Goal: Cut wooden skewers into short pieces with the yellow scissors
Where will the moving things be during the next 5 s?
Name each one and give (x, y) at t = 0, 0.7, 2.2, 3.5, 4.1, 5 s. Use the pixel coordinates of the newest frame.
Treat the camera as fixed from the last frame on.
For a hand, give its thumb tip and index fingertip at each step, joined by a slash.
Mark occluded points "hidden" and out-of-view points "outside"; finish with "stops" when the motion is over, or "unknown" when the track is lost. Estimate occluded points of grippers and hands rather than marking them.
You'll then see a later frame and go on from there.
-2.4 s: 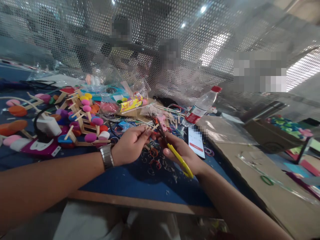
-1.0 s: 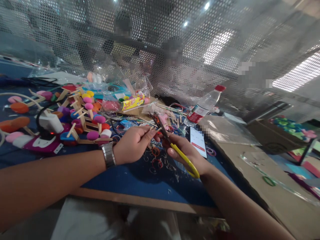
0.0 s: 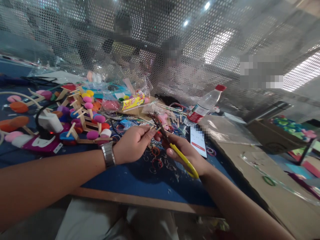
yellow-handled scissors: (171, 145) (171, 143) (172, 144) (174, 147) (177, 139) (167, 141)
left hand: (157, 129)/(158, 142) (158, 128)/(158, 141) (157, 129)/(159, 142) (159, 135)/(159, 144) (157, 129)/(158, 139) (156, 130)/(155, 134)
right hand: (166, 151)/(154, 140) (165, 147)/(155, 142) (166, 148)/(153, 140) (169, 150)/(161, 141) (168, 142)/(161, 139) (156, 144)/(159, 137)

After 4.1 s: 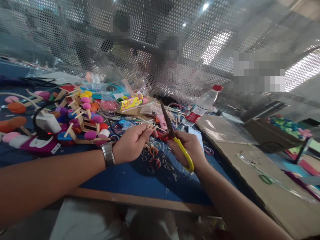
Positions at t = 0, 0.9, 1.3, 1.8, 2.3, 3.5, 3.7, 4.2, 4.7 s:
yellow-handled scissors: (175, 139) (165, 141) (167, 138) (165, 137) (164, 129) (161, 142) (162, 140) stops
bunch of short wooden skewers: (150, 128) (148, 129) (148, 129) (147, 130) (147, 129) (153, 140) stops
left hand: (155, 129)/(156, 139) (154, 130)/(153, 134) (152, 131)/(155, 128) (152, 130)/(153, 128) (152, 129)/(152, 133) (163, 136)/(159, 141) (167, 140)/(165, 145) (167, 140)/(167, 144) (167, 141)/(163, 148)
right hand: (166, 142)/(159, 139) (154, 144)/(157, 137) (156, 140)/(160, 135) (155, 141)/(159, 133) (163, 134)/(162, 122) (149, 157)/(151, 125) (151, 154)/(151, 130) (152, 151)/(150, 133) (151, 152)/(154, 130)

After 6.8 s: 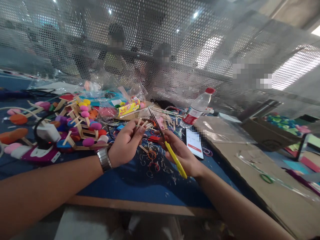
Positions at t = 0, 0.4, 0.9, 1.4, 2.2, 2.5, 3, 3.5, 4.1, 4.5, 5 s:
bunch of short wooden skewers: (142, 127) (147, 131) (148, 134) (146, 133) (143, 131) (143, 131) (142, 131) stops
left hand: (148, 126)/(146, 132) (151, 130)/(145, 142) (155, 131)/(153, 143) (154, 129)/(151, 141) (152, 130)/(152, 141) (150, 130)/(150, 141) (149, 130)/(149, 141) (148, 131)/(151, 141) (149, 131)/(153, 140) (149, 129)/(147, 142) (151, 127)/(154, 138)
right hand: (163, 153)/(156, 133) (162, 157)/(153, 137) (169, 153)/(152, 140) (167, 153)/(151, 139) (165, 153)/(151, 138) (165, 153)/(150, 139) (160, 151)/(149, 139) (158, 151)/(150, 136) (158, 153)/(151, 138) (157, 149)/(151, 138) (161, 151)/(149, 141)

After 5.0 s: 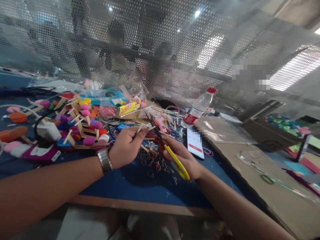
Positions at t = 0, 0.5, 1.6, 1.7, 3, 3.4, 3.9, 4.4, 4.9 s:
bunch of short wooden skewers: (142, 130) (141, 133) (151, 155) (150, 152) (145, 149) (144, 149) (145, 136) stops
left hand: (153, 127)/(155, 138) (149, 127)/(153, 139) (164, 149)/(155, 168) (163, 147)/(153, 164) (153, 144)/(143, 152) (155, 143)/(143, 152) (149, 135)/(148, 144) (146, 137)/(147, 143) (146, 137)/(150, 142)

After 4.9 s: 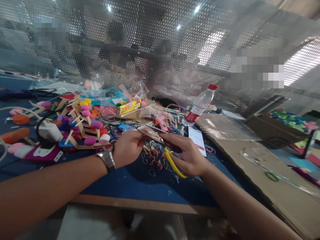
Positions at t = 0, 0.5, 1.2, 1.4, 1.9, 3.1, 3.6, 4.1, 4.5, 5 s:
yellow-handled scissors: (165, 147) (165, 147) (166, 146) (165, 147) (165, 147) (165, 145) (169, 138) (170, 143) (174, 147) (170, 151)
bunch of short wooden skewers: (144, 136) (144, 136) (144, 135) (144, 135) (143, 135) (145, 132) (143, 134) (148, 147) (148, 153) (148, 160)
left hand: (147, 136)/(150, 141) (148, 136)/(152, 141) (148, 135)/(151, 140) (147, 136)/(151, 140) (148, 135)/(152, 140) (149, 132)/(149, 136) (151, 128)/(151, 139) (160, 140)/(152, 152) (165, 148)/(165, 165) (163, 153)/(157, 173)
right hand: (162, 153)/(155, 136) (162, 152)/(155, 136) (164, 152)/(157, 134) (163, 152)/(156, 136) (163, 153)/(156, 136) (162, 148)/(156, 136) (160, 145)/(161, 137) (156, 149)/(159, 139) (169, 154)/(158, 139) (162, 154)/(157, 142)

